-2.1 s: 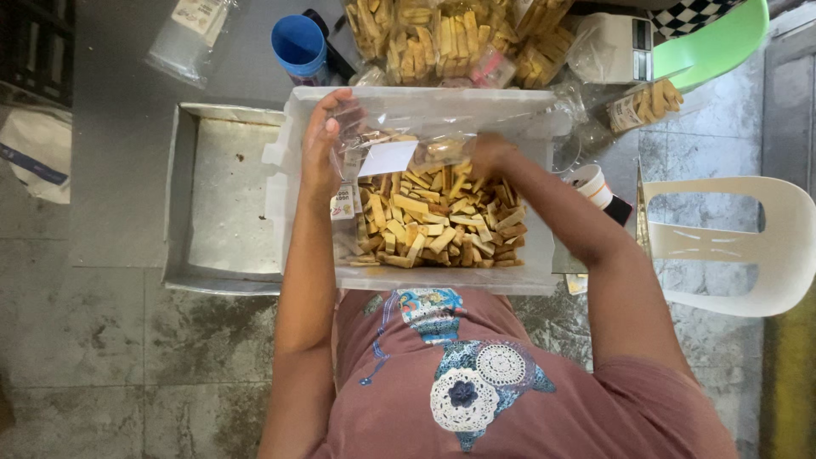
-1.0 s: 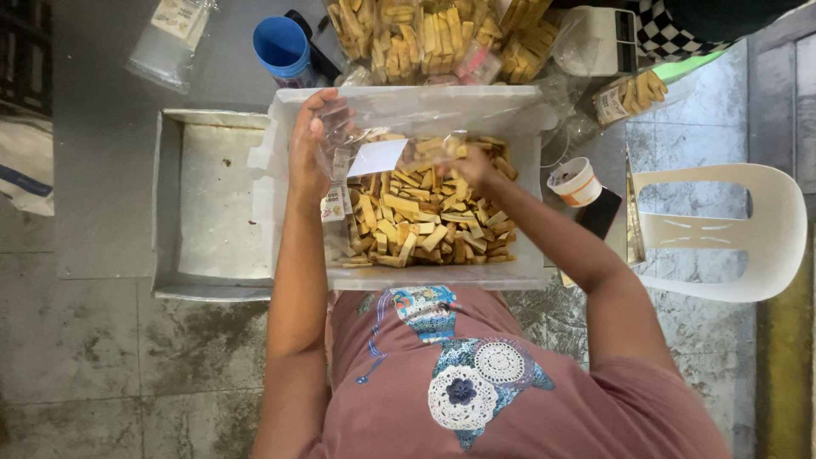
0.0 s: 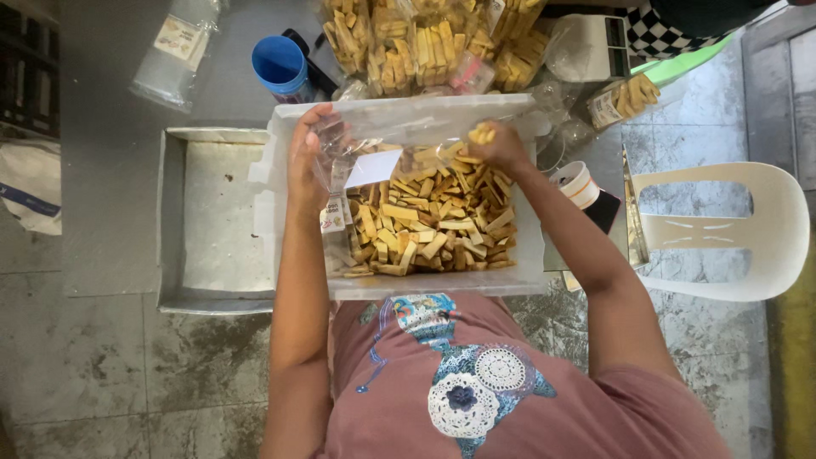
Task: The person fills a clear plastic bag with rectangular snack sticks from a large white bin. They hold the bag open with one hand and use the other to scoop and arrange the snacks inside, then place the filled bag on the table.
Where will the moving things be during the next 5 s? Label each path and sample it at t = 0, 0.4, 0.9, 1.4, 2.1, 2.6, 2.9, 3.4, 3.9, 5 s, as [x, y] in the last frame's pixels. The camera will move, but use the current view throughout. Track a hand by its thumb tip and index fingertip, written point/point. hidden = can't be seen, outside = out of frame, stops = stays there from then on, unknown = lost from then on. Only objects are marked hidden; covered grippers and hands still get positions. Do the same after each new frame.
clear plastic bag with white label: [389, 150] [387, 149] [394, 151] [384, 147] [392, 151] [388, 158] [384, 157] [399, 159] [422, 175] [443, 174]
handful of yellow snack sticks: [482, 135] [475, 153] [491, 147] [484, 153] [476, 159] [453, 233] [423, 246] [532, 172] [462, 184] [431, 178]
left hand: [310, 137]/[326, 108] [310, 139]/[322, 107] [322, 138]/[333, 107] [307, 137]/[321, 108] [316, 137]/[330, 106] [307, 145]/[322, 110] [303, 143]/[320, 112] [320, 150]/[331, 106] [363, 176]/[378, 120] [379, 183]/[398, 117]
right hand: [465, 152]/[471, 137] [476, 156]/[473, 146] [492, 151]/[485, 148] [468, 148]/[467, 144] [463, 174]/[462, 167] [454, 242]/[438, 231] [430, 261]/[415, 253] [510, 196]/[503, 170] [441, 196]/[435, 171] [458, 204]/[452, 170]

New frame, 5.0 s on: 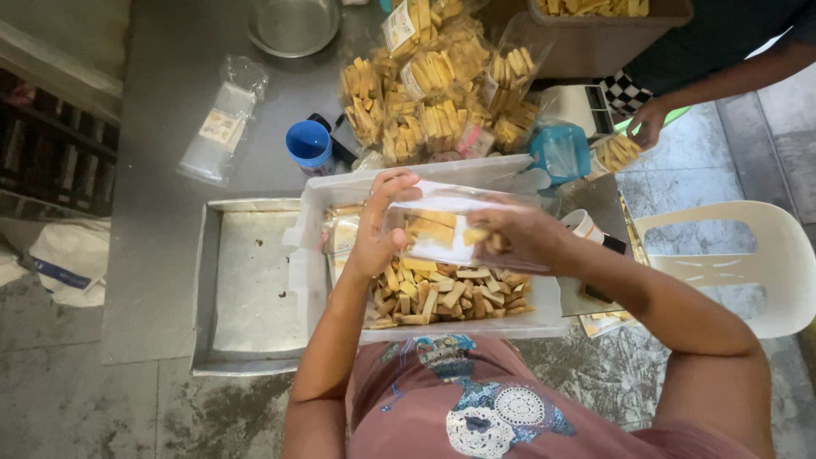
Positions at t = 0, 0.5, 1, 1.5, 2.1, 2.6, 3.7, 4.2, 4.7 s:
handful of yellow snack sticks: [446, 232] [447, 237] [446, 233] [444, 235] [447, 238] [441, 233] [430, 223] [435, 230] [437, 234]
left hand: [403, 239]/[416, 180] [403, 238]/[420, 181] [410, 244]/[423, 189] [407, 247]/[420, 187] [408, 243]/[420, 187] [407, 246]/[423, 183] [392, 240]/[398, 179] [397, 250]/[414, 184] [405, 253]/[421, 190]
right hand: [474, 255]/[466, 223] [474, 267]/[468, 247] [464, 262]/[468, 240] [469, 262]/[466, 231] [481, 254]/[462, 233] [489, 275]/[479, 264] [489, 233]/[496, 216] [473, 264]/[458, 248] [465, 261]/[467, 249]

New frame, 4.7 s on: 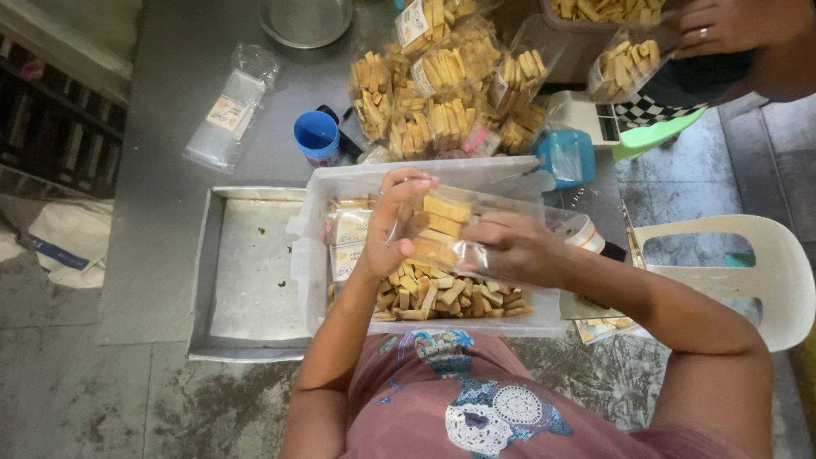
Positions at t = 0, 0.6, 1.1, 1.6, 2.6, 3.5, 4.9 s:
clear plastic bag with white label: [467, 232] [465, 233] [465, 228] [429, 190] [429, 198] [449, 214] [424, 204]
handful of yellow snack sticks: [440, 229] [435, 231] [433, 228] [389, 198] [389, 210] [405, 218] [382, 216]
left hand: [407, 247]/[426, 185] [409, 252]/[425, 187] [402, 248]/[421, 182] [344, 219]/[348, 154] [342, 223]/[350, 160] [367, 231]/[377, 175] [337, 231]/[342, 169]
right hand: [465, 258]/[469, 246] [476, 247]/[454, 224] [472, 250]/[446, 237] [459, 188]/[457, 189] [455, 190]/[453, 186] [547, 238]/[542, 228] [468, 219]/[465, 210]

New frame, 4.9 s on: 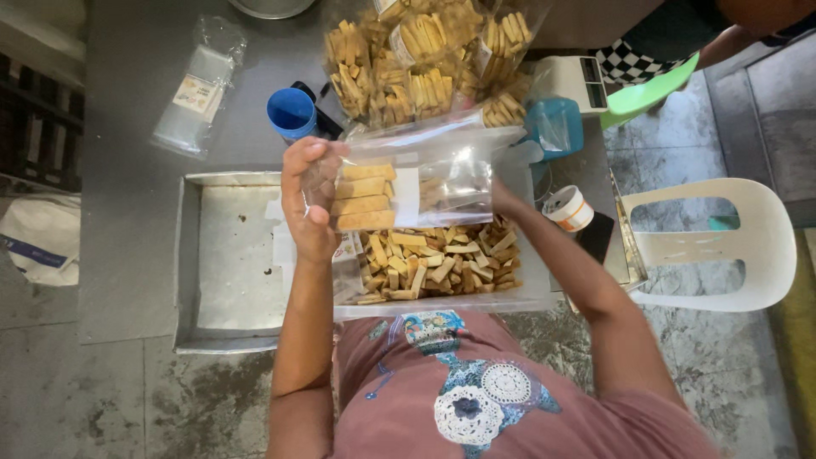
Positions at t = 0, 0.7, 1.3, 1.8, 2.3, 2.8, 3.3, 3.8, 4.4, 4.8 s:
clear plastic bag with white label: [408, 184] [447, 219] [447, 218] [389, 185] [384, 190] [385, 202] [375, 207] [369, 208] [378, 208] [377, 206]
handful of yellow snack sticks: [365, 198] [415, 218] [418, 218] [346, 197] [343, 202] [347, 213] [335, 217] [328, 220] [335, 220] [335, 219]
small bunch of yellow snack sticks: hidden hidden hidden hidden hidden hidden [471, 186] [487, 169] [475, 186] [466, 198]
left hand: [318, 217]/[320, 150] [389, 249]/[397, 177] [399, 247]/[410, 175] [294, 231]/[289, 157] [289, 230]/[285, 163] [292, 239]/[288, 176] [276, 245]/[273, 181] [271, 249]/[266, 184] [287, 250]/[277, 180] [287, 249]/[279, 183]
right hand: [456, 196]/[453, 187] [482, 230]/[470, 212] [458, 217]/[435, 196] [489, 197]/[486, 189] [493, 207]/[497, 206] [485, 177]/[485, 171] [471, 182]/[462, 182] [476, 175]/[471, 175] [461, 190]/[474, 185] [466, 196]/[455, 192]

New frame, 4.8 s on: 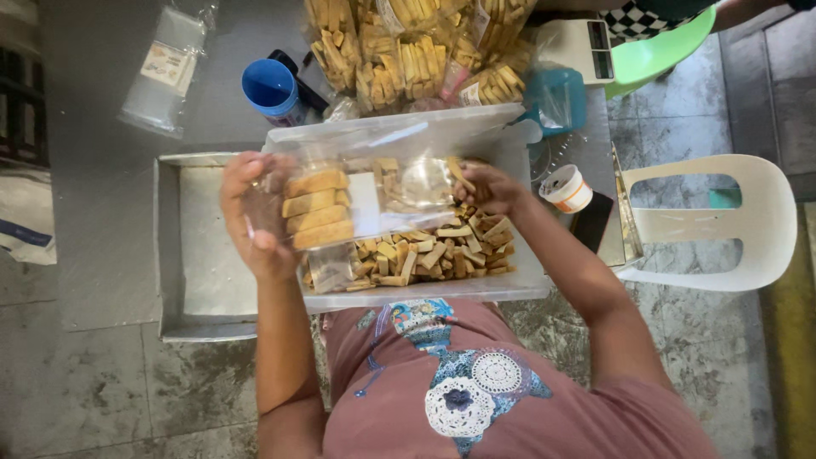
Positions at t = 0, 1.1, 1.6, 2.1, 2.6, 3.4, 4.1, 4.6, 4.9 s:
clear plastic bag with white label: [362, 194] [445, 212] [451, 209] [452, 208] [446, 200] [457, 214] [458, 210] [459, 216] [458, 218]
handful of yellow snack sticks: [318, 208] [405, 218] [411, 218] [415, 218] [401, 217] [411, 226] [413, 219] stops
small bunch of yellow snack sticks: [460, 176] [445, 177] [435, 176] [435, 177] [460, 207] [453, 228] [448, 201] [440, 239] [443, 244]
left hand: [267, 242]/[256, 169] [392, 266]/[374, 179] [397, 257]/[390, 173] [409, 256]/[401, 176] [359, 215]/[373, 150] [375, 199]/[405, 155] [369, 206]/[397, 153] [376, 190]/[407, 154] [368, 193]/[405, 153]
right hand: [461, 174]/[449, 169] [482, 200]/[471, 187] [476, 194]/[460, 177] [461, 196]/[452, 172] [469, 229]/[452, 206] [468, 252]/[468, 237] [456, 210]/[450, 183] [460, 260]/[440, 243] [463, 264]/[446, 247]

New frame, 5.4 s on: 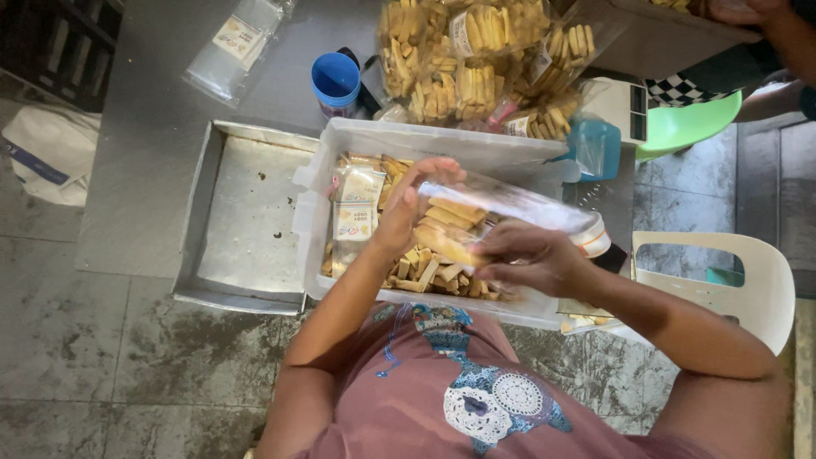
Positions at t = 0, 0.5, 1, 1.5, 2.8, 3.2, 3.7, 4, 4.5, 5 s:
clear plastic bag with white label: [487, 232] [483, 230] [484, 237] [477, 235] [472, 221] [465, 211] [434, 162] [420, 164] [413, 167] [413, 170]
handful of yellow snack sticks: [449, 229] [447, 228] [451, 226] [454, 224] [443, 215] [440, 206] [391, 163] [381, 166] [375, 170] [375, 174]
small bunch of yellow snack sticks: [462, 251] [454, 257] [450, 250] [449, 240] [455, 223] [451, 214] [414, 166] [403, 169] [397, 172] [397, 176]
left hand: [407, 192]/[450, 166] [407, 192]/[448, 164] [405, 198]/[451, 165] [429, 228]/[464, 179] [404, 226]/[436, 168] [402, 222]/[433, 163] [341, 167]/[361, 111] [332, 163]/[353, 119] [331, 163]/[347, 121] [325, 170]/[345, 127]
right hand: [494, 272]/[477, 257] [493, 284]/[472, 264] [478, 286]/[460, 270] [467, 278]/[453, 262] [471, 237]/[467, 227] [471, 231]/[448, 216] [480, 220]/[475, 205] [475, 189]/[474, 184] [467, 194]/[465, 189] [487, 198]/[482, 193]

